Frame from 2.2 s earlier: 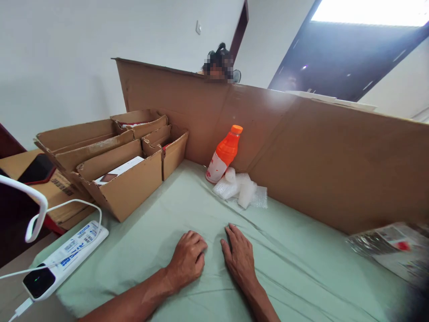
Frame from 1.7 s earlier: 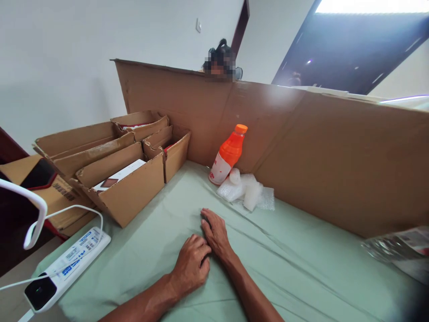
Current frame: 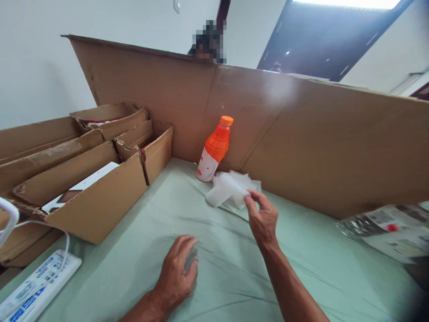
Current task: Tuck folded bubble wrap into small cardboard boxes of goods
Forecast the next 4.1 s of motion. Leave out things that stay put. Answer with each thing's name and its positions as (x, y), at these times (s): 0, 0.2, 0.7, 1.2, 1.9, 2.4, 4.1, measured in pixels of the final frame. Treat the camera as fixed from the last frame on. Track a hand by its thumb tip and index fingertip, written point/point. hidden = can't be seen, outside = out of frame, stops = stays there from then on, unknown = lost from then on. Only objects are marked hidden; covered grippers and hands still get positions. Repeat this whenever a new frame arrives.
clear bubble wrap strip: (235, 188) (225, 219) (207, 260) (214, 271) (211, 277) outside outside
open cardboard box holding a white package: (87, 192) (87, 192) (87, 192) (87, 192) (106, 190) (201, 265) hidden
small folded white bubble wrap pad: (217, 196) (217, 196) (217, 196) (223, 210) hidden hidden (215, 213)
left hand: (191, 260)/(199, 241) (188, 256)/(183, 225) (194, 262)/(201, 252) (198, 277)/(200, 270) (195, 286)/(206, 266) outside outside/(223, 309)
right hand: (247, 194)/(243, 191) (243, 228)/(238, 224) (203, 215)/(198, 208) (222, 208)/(218, 208) (141, 183)/(137, 181) (240, 289)/(230, 283) unknown

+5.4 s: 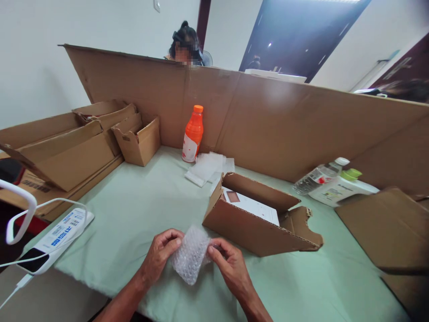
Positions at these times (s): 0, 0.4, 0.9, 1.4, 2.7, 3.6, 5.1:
clear bubble wrap strip: (191, 254) (188, 257) (192, 261) (219, 255) (211, 249) (190, 251) (194, 251)
left hand: (183, 239)/(185, 243) (185, 242)/(190, 236) (194, 260)/(202, 245) (182, 250)/(181, 251) (165, 232)/(166, 230) (168, 242)/(170, 243) (180, 254)/(185, 255)
right hand: (208, 245)/(205, 250) (204, 250)/(200, 252) (201, 256)/(195, 261) (276, 249)/(274, 246) (277, 251)/(277, 253) (203, 265)/(204, 274) (179, 283)/(176, 272)

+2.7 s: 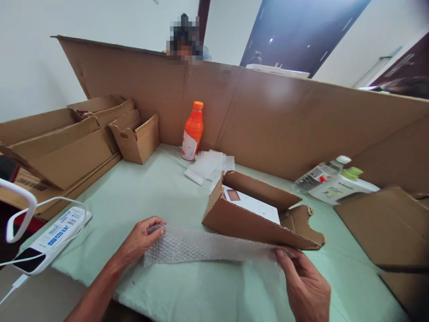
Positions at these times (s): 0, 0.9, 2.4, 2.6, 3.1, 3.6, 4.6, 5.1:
clear bubble wrap strip: (211, 248) (190, 250) (194, 250) (193, 248) (192, 260) (194, 263) (193, 267) (192, 266)
left hand: (165, 231)/(165, 229) (167, 241)/(170, 242) (180, 253)/(185, 255) (179, 252)/(185, 252) (183, 255)/(189, 257) stops
right hand: (278, 250)/(278, 252) (203, 265)/(204, 273) (179, 282)/(176, 272) (182, 281)/(178, 272) (194, 276)/(189, 260) (198, 272)/(189, 264) (201, 267)/(193, 269) (198, 272)/(190, 271)

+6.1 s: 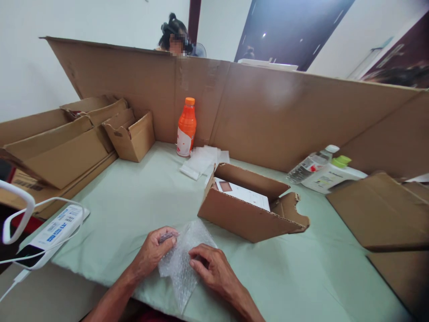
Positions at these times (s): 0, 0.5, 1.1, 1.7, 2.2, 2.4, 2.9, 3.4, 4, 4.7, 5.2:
clear bubble wrap strip: (184, 254) (180, 255) (180, 254) (180, 255) (183, 259) (182, 252) (210, 249) (203, 242) (204, 244) (194, 264) (178, 234)
left hand: (177, 238)/(178, 238) (171, 232)/(172, 232) (172, 229)/(172, 231) (173, 228)/(175, 229) (177, 230)/(176, 231) (173, 230)/(173, 232) (154, 221)/(154, 211) (165, 250)/(175, 249) (160, 254)/(165, 260) (169, 246)/(179, 239) (176, 261)/(180, 247)
right hand: (193, 262)/(187, 259) (191, 261)/(186, 257) (192, 265)/(184, 256) (195, 255)/(187, 242) (201, 271)/(188, 254) (197, 266)/(190, 269) (285, 272)/(283, 265) (235, 257)/(231, 250) (249, 247)/(252, 245) (224, 305)/(219, 305) (200, 275)/(196, 250)

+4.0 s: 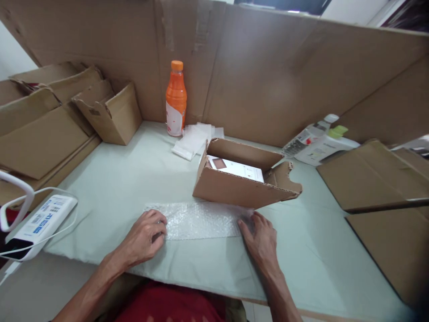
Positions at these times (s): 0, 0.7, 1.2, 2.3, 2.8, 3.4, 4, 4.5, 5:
clear bubble wrap strip: (201, 221) (192, 240) (174, 215) (176, 221) (176, 222) (177, 218) (174, 225) (169, 235) (175, 245)
left hand: (158, 234)/(164, 239) (166, 226)/(176, 219) (174, 239)/(177, 226) (164, 245)/(171, 233) (166, 256)/(174, 242) (164, 230)/(167, 219) (161, 236)/(149, 215) (166, 241)/(155, 212) (168, 251)/(169, 217)
right hand: (245, 221)/(248, 218) (221, 272)/(217, 272) (198, 250)/(193, 227) (193, 240)/(187, 235) (188, 245)/(181, 241) (186, 236)/(181, 229) (184, 238)/(180, 231) (182, 243)/(179, 233) (183, 238)/(182, 244)

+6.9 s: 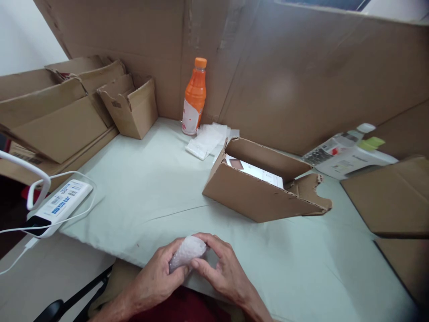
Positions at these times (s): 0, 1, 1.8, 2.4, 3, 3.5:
clear bubble wrap strip: (187, 252) (219, 224) (216, 221) (219, 219) (217, 221) (239, 219)
left hand: (190, 263)/(198, 245) (184, 243)/(191, 230) (184, 243)/(194, 236) stops
right hand: (193, 260)/(191, 242) (231, 221)/(230, 218) (225, 222)/(225, 215) (228, 225)/(227, 217) (225, 227)/(227, 220) (252, 225)/(255, 220)

